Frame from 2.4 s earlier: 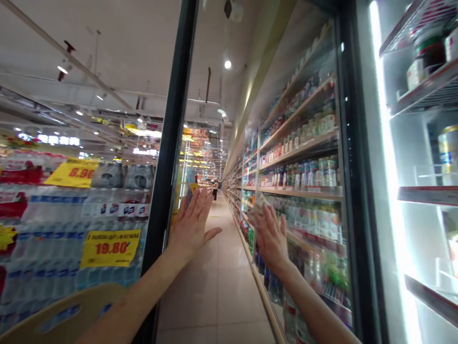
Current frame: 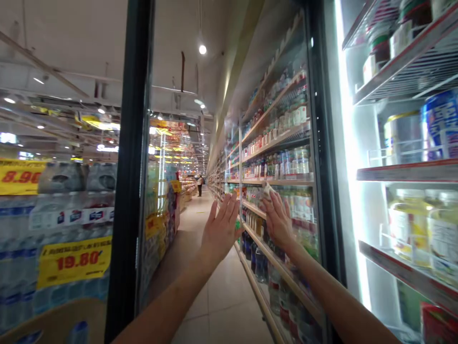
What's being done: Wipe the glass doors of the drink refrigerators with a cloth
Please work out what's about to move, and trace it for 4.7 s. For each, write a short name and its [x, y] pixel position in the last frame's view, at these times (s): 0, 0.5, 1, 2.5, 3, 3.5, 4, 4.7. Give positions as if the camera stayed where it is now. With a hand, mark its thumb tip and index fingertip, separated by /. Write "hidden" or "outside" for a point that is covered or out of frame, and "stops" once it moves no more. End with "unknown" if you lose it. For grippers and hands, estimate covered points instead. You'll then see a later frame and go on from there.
small whitish wiping cloth: [267, 193] [290, 206] [250, 238] [263, 276] [302, 253] [276, 223] [285, 203] [234, 205]
left hand: [243, 227]/[240, 201] [243, 246]/[238, 218] [240, 267]/[235, 236] [232, 293]/[225, 264] [232, 294]/[224, 265] [221, 268]/[213, 241] [222, 244]/[210, 216] [209, 244]/[197, 216]
right hand: [274, 210]/[269, 195] [277, 228]/[281, 210] [258, 254]/[255, 240] [270, 289]/[258, 276] [296, 270]/[300, 253] [279, 244]/[276, 226] [281, 224]/[279, 206] [239, 220]/[228, 205]

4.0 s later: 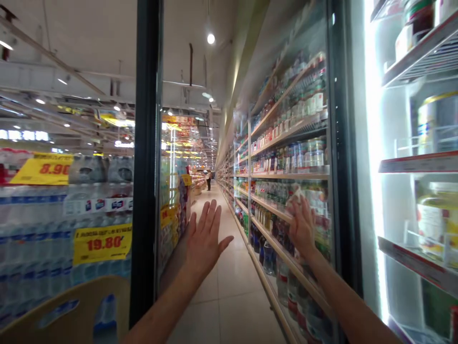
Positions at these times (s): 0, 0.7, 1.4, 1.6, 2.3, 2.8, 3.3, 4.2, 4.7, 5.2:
small whitish wiping cloth: [296, 195] [243, 195] [179, 206] [182, 172] [215, 136] [270, 136] [309, 145] [286, 163] [312, 173] [281, 183]
left hand: [232, 232]/[220, 205] [219, 232]/[207, 205] [179, 235]/[164, 205] [163, 223]/[142, 193] [193, 168]/[188, 143] [218, 161]/[206, 138] [233, 165]/[226, 143] [251, 187]/[247, 165] [252, 193]/[248, 170] [253, 202]/[250, 180]
right hand: [290, 216]/[289, 198] [248, 210]/[237, 194] [199, 219]/[181, 212] [192, 193]/[177, 181] [220, 153]/[208, 137] [268, 153]/[264, 135] [296, 159]/[297, 143] [290, 185]/[285, 167] [301, 187]/[304, 169] [285, 198]/[282, 183]

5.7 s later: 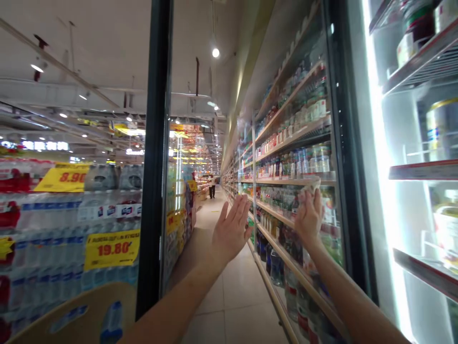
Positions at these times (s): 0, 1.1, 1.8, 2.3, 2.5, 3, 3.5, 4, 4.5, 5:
small whitish wiping cloth: [309, 190] [302, 216] [314, 250] [291, 267] [273, 276] [272, 234] [229, 272] [225, 228] [215, 185] [222, 206]
left hand: [253, 225]/[250, 201] [241, 254]/[235, 228] [243, 273]/[239, 248] [242, 281]/[240, 256] [242, 283]/[240, 258] [231, 279]/[225, 250] [214, 280]/[210, 255] [201, 272]/[198, 247] [196, 275]/[195, 251] [232, 233]/[225, 209]
right hand: [296, 209]/[299, 192] [291, 239]/[296, 222] [303, 261]/[308, 245] [287, 287]/[285, 270] [276, 290]/[267, 275] [269, 264]/[264, 245] [242, 276]/[223, 269] [233, 242]/[219, 230] [222, 217]/[210, 202] [229, 251]/[230, 226]

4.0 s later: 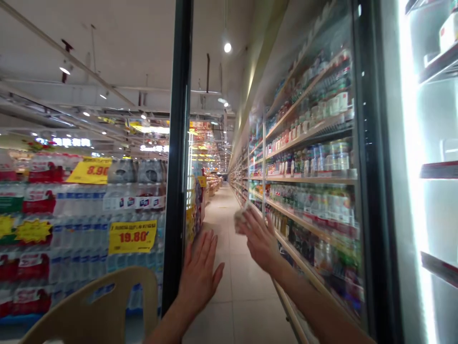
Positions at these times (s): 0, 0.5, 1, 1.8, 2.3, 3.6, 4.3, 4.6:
small whitish wiping cloth: [242, 219] [233, 177] [239, 198] [217, 160] [251, 203] [272, 176] [287, 190] [295, 211]
left hand: [219, 259]/[217, 235] [215, 261]/[215, 239] [249, 224]/[242, 201] [225, 189]/[227, 167] [239, 203]/[257, 192] [272, 207]/[279, 190] [281, 212]/[293, 199] [288, 219]/[301, 209]
right hand: [250, 233]/[236, 221] [239, 209]/[228, 193] [245, 242]/[248, 217] [277, 233]/[278, 216] [283, 230]/[279, 214] [314, 227]/[314, 209] [321, 231]/[321, 213] [325, 233]/[325, 214]

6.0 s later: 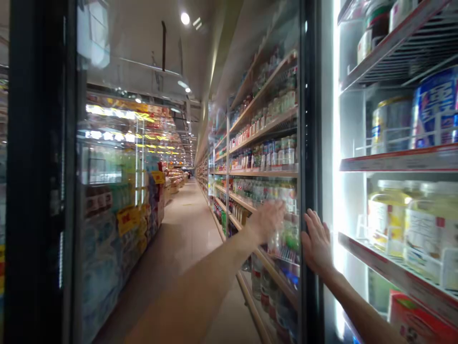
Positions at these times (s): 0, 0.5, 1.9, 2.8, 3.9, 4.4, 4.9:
small whitish wiping cloth: [278, 211] [284, 256] [223, 204] [176, 200] [245, 212] [258, 249] [246, 185]
left hand: [279, 221]/[285, 211] [283, 253]/[289, 250] [213, 213]/[229, 201] [165, 250]/[184, 226] [238, 241]/[250, 225] [252, 258]/[262, 248] [241, 215]/[252, 200]
right hand: [304, 233]/[304, 214] [309, 235]/[311, 217] [247, 212]/[247, 191] [238, 218]/[238, 198] [269, 233]/[269, 215] [280, 236]/[281, 218] [273, 232]/[276, 213]

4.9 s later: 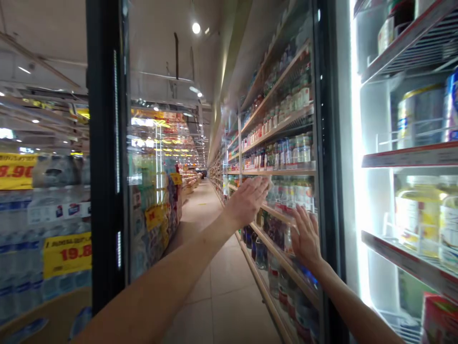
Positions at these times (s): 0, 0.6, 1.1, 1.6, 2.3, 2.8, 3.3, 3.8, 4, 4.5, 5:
small whitish wiping cloth: [264, 183] [248, 197] [238, 190] [267, 161] [269, 203] [286, 231] [295, 260] [268, 271] [271, 257] [248, 230] [197, 236]
left hand: [261, 211]/[270, 197] [245, 222]/[242, 189] [222, 213]/[215, 184] [216, 204]/[208, 176] [220, 242]/[217, 216] [220, 270]/[219, 245] [211, 292]/[213, 267] [200, 298]/[203, 272] [193, 289]/[191, 261] [178, 275]/[175, 250] [165, 275]/[162, 250]
right hand: [292, 228]/[294, 210] [242, 211]/[252, 191] [250, 201]/[244, 186] [267, 174]/[263, 160] [273, 218]/[271, 202] [278, 244]/[281, 228] [281, 275]/[284, 258] [269, 289]/[264, 272] [266, 273]/[262, 258] [248, 251]/[244, 233] [205, 242]/[191, 230]

